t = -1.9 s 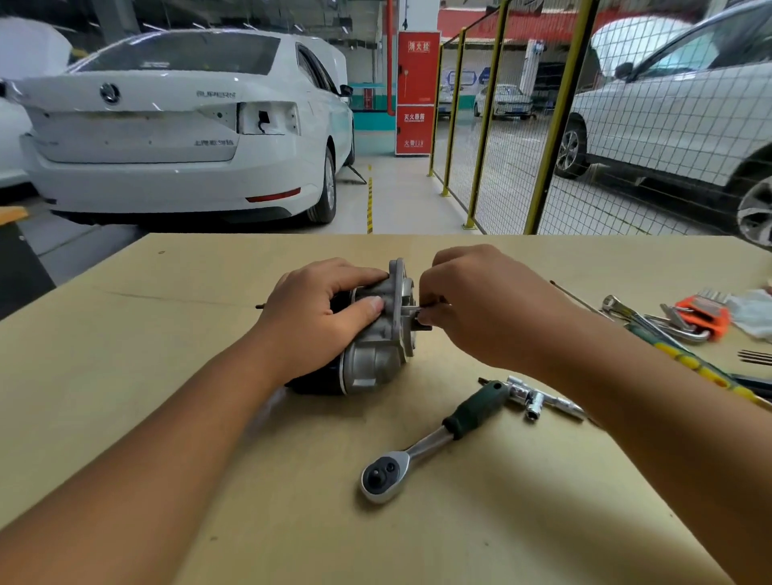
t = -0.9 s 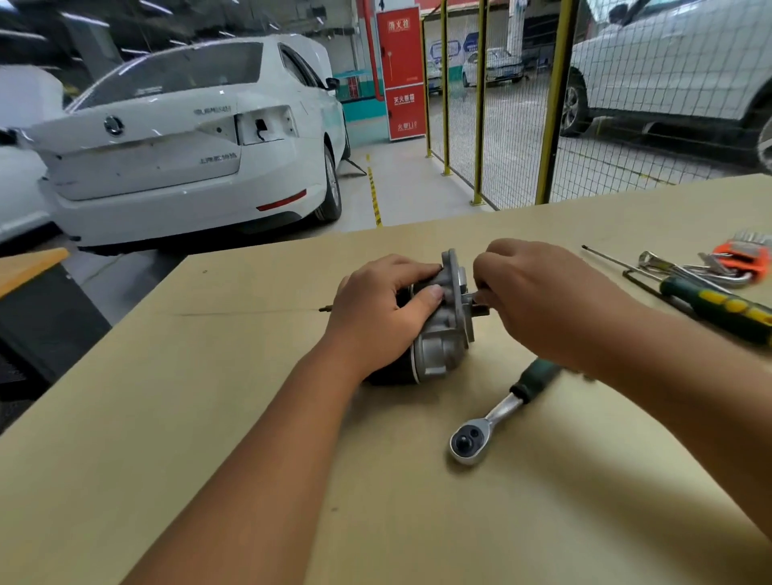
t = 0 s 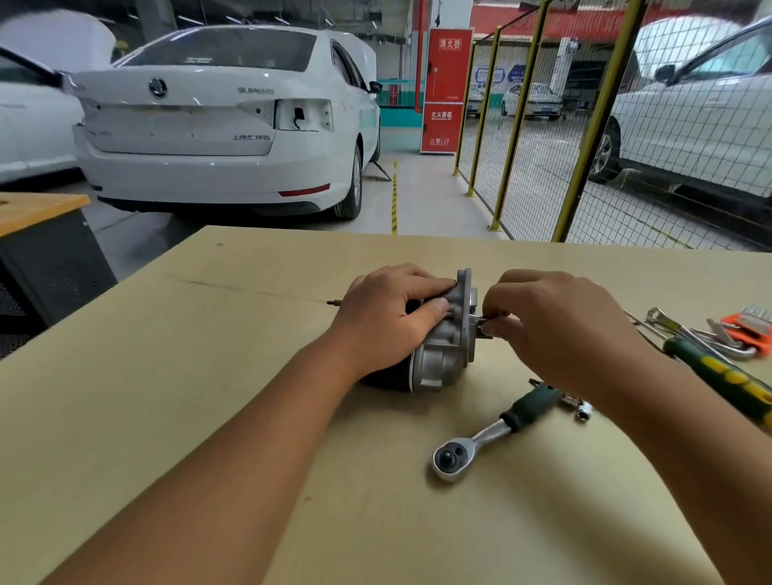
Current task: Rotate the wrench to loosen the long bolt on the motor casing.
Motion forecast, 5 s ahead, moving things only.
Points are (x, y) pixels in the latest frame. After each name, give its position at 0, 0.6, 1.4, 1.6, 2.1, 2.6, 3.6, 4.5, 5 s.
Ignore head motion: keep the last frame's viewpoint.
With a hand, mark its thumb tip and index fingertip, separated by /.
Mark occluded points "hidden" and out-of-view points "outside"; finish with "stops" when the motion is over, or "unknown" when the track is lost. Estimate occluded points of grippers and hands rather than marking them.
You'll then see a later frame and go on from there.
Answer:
right hand: (480, 314)/(484, 318) (494, 315)/(500, 316) (484, 319)/(493, 313) (494, 314)/(494, 321) (492, 311)/(493, 319) (488, 316)/(489, 317) (496, 310)/(502, 310) (496, 315)/(502, 324) (497, 313)/(495, 324)

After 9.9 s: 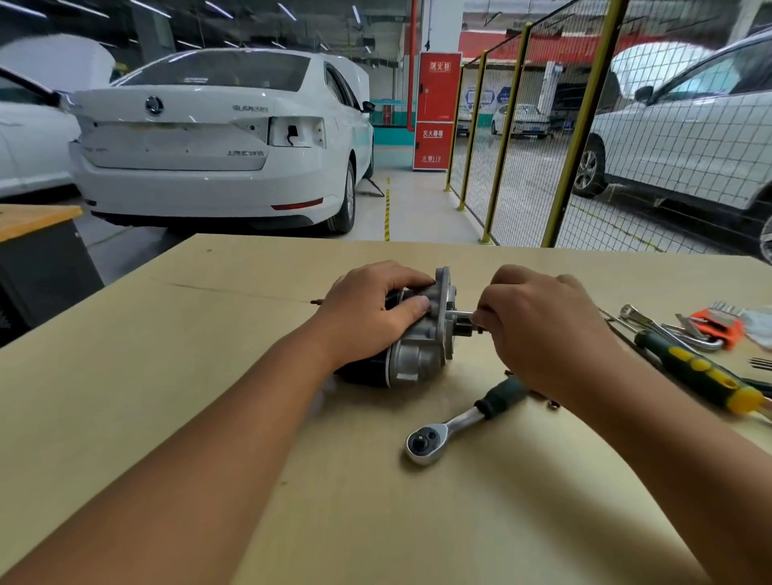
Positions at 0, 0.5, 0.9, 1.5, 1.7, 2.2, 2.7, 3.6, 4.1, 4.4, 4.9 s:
right hand: (473, 301)/(477, 312) (478, 304)/(478, 315) (467, 312)/(480, 311) (469, 307)/(476, 309) (478, 306)/(481, 314) (481, 302)/(483, 312) (475, 308)/(475, 310) (471, 315)/(480, 319) (473, 312)/(480, 317) (465, 317)/(478, 316) (463, 313)/(484, 311)

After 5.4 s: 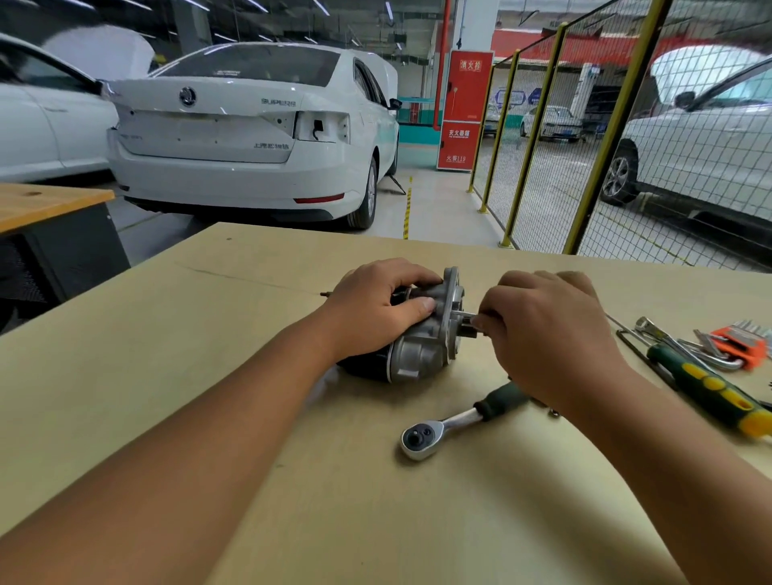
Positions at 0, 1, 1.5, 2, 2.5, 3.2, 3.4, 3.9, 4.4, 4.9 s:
right hand: (479, 309)/(484, 319) (478, 306)/(478, 314) (472, 306)/(477, 309) (489, 296)/(490, 302) (493, 298)/(494, 312) (486, 309)/(484, 317) (474, 311)/(481, 315) (484, 310)/(484, 316) (488, 306)/(488, 316) (474, 316)/(489, 315)

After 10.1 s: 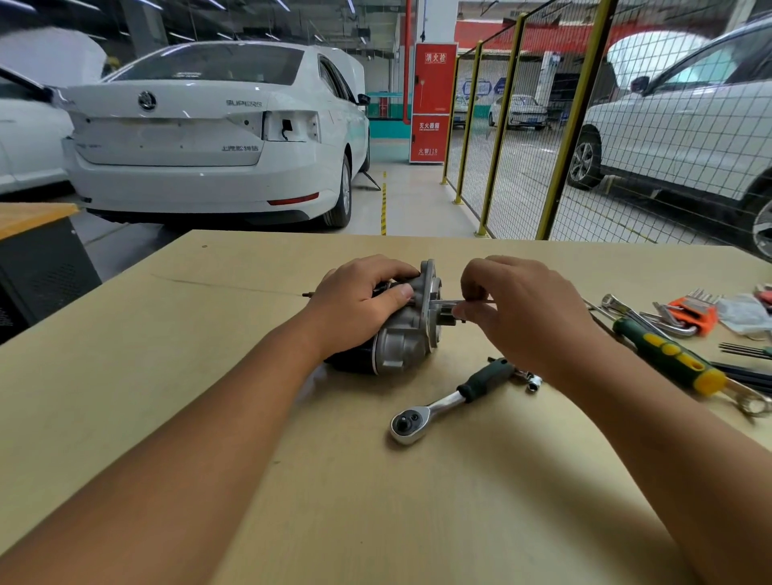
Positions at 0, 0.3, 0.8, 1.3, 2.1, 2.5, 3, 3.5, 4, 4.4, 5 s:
right hand: (450, 301)/(465, 296) (465, 296)/(465, 302) (456, 297)/(460, 304) (454, 303)/(464, 300) (463, 297)/(463, 300) (462, 298)/(468, 301) (465, 300)/(469, 305) (466, 299)/(469, 307) (463, 299)/(461, 304) (452, 309)/(468, 303) (454, 305)/(463, 303)

